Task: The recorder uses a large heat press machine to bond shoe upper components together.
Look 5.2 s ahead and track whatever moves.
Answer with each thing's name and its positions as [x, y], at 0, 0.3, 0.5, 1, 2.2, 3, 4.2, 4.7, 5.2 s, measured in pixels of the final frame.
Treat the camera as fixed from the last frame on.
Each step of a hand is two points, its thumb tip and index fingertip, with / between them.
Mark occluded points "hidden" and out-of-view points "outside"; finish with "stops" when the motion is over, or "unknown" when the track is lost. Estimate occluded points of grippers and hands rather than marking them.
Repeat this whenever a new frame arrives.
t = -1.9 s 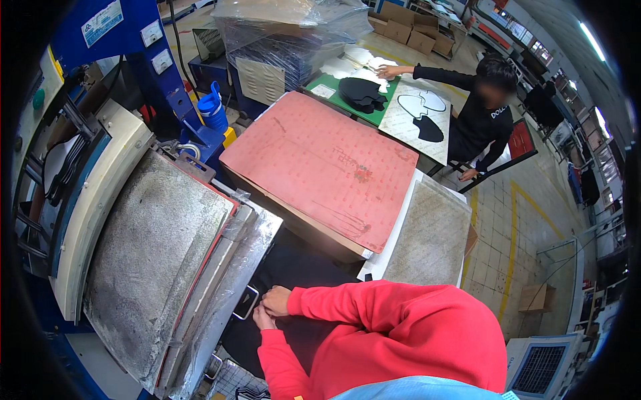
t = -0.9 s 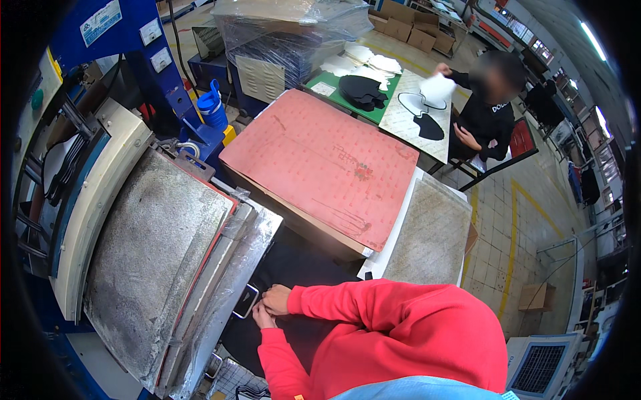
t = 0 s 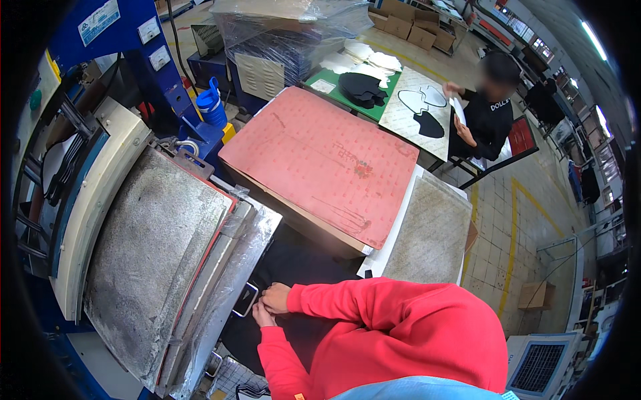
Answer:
beige printed carrier board: [416, 114] [416, 114] [416, 114] [416, 114] [416, 114] [416, 114] [354, 150] stops
white shoe upper with black edge: hidden hidden hidden [427, 128] [427, 128] [427, 128] [349, 176] stops
white shoe upper with black edge: [435, 97] [435, 97] [435, 97] [435, 97] [435, 97] [435, 97] [390, 137] stops
left hand: [259, 299]/[262, 299] [258, 299]/[262, 299] [258, 298]/[262, 298] [258, 298]/[261, 298] [257, 299]/[260, 298] [260, 301]/[268, 300] [314, 229]/[306, 235] [317, 222]/[314, 224] [321, 217]/[316, 210]

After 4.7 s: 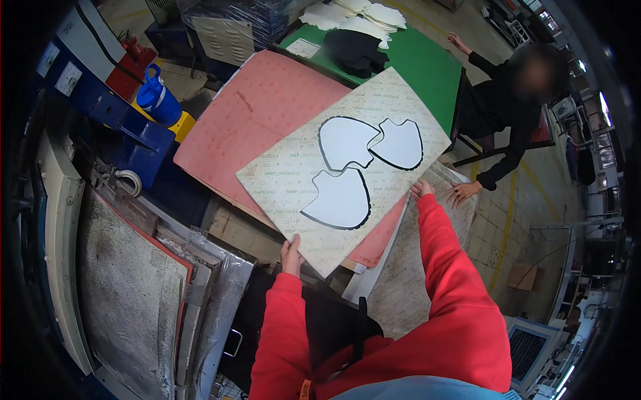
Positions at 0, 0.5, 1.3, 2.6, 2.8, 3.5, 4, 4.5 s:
beige printed carrier board: [344, 170] [344, 168] [343, 175] [346, 203] [332, 200] [277, 181] [264, 179] [255, 176]
white shoe upper with black edge: [338, 200] [343, 196] [340, 207] [365, 288] [367, 280] [302, 266] [301, 264] [292, 260]
white shoe upper with black edge: [399, 144] [403, 140] [409, 141] [440, 142] [440, 138] [404, 132] stops
left hand: [301, 238]/[298, 235] [305, 240]/[299, 228] [297, 257]/[289, 244] [329, 351]/[307, 341] [334, 356]/[310, 349] [347, 363]/[336, 375] [355, 270]/[341, 278] [349, 262]/[336, 266]
right hand: [419, 177]/[419, 178] [429, 168]/[424, 169] [434, 164]/[436, 164] [460, 133]/[453, 129] [452, 132]/[448, 130] [418, 156]/[418, 159] [421, 165]/[418, 174] [426, 164]/[422, 171]

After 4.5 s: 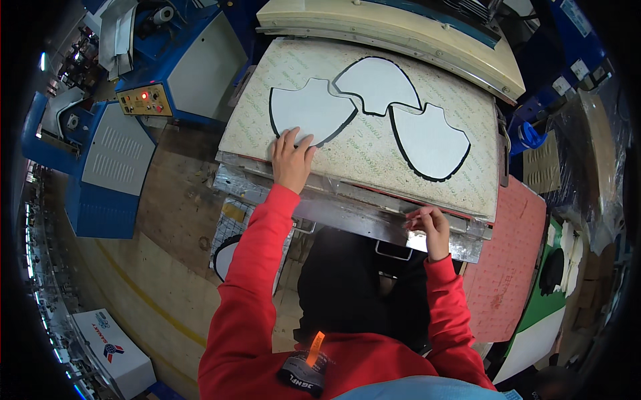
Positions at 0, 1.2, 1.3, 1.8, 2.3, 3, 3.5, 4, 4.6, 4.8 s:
beige printed carrier board: [366, 127] [366, 127] [366, 127] [366, 127] [366, 127] [366, 127] [362, 128] [375, 137] [380, 136] [373, 134]
white shoe upper with black edge: [311, 113] [298, 112] stops
white shoe upper with black edge: [431, 143] [450, 148] stops
left hand: [315, 150]/[311, 138] [302, 147]/[304, 141] [304, 147]/[305, 141] [302, 146]/[299, 137] [297, 146]/[288, 132] [263, 171]/[250, 161] [228, 149]/[211, 145] [228, 148]/[215, 137] [314, 262]/[311, 259] [331, 253]/[330, 244]
right hand: [425, 210]/[418, 215] [434, 190]/[442, 178] unknown

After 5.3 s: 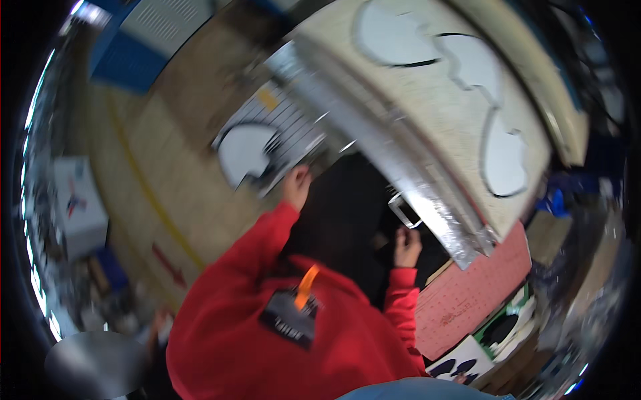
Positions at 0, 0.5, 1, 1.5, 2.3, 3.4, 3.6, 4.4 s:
stack of white and black shoe uppers: [245, 153] [251, 151] [250, 151] [253, 147] [253, 150] [252, 141] [253, 141] [375, 173]
left hand: [309, 177]/[307, 171] [237, 178]/[233, 183] [242, 174]/[229, 181] [245, 166]/[227, 174] [234, 169]/[226, 169] [247, 163]/[239, 169] [252, 157]/[242, 164] [336, 180]/[344, 152]

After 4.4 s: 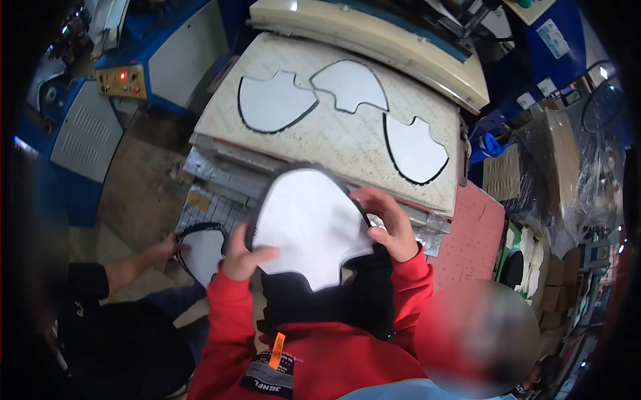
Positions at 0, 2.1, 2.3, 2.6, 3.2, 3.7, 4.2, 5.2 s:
stack of white and black shoe uppers: [306, 228] [326, 200] [311, 186] [276, 223] [199, 235] [204, 237] [216, 236] [213, 241]
left hand: [275, 250]/[273, 224] [335, 217]/[342, 225] [326, 209]/[335, 210] [282, 251]/[305, 223] [213, 260]/[222, 250] [200, 256]/[205, 250] [209, 257]/[196, 271] [207, 250]/[187, 249]

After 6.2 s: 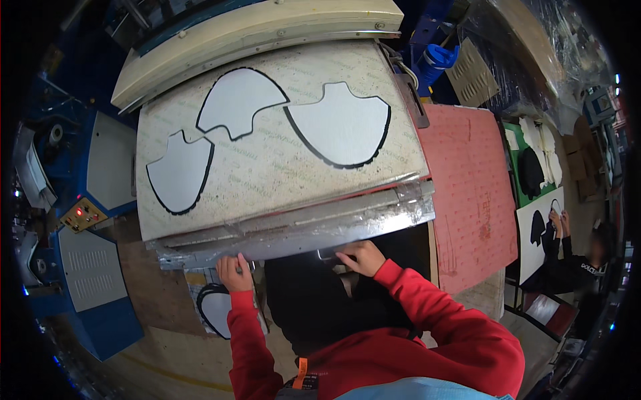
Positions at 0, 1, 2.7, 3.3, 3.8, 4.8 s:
sliding metal press tray: [290, 222] [294, 206] [275, 168] stops
left hand: [239, 256]/[238, 264] [234, 237]/[233, 246] [260, 234]/[240, 211] [262, 235]/[238, 214] [245, 229]/[228, 205] [310, 291]/[300, 283]

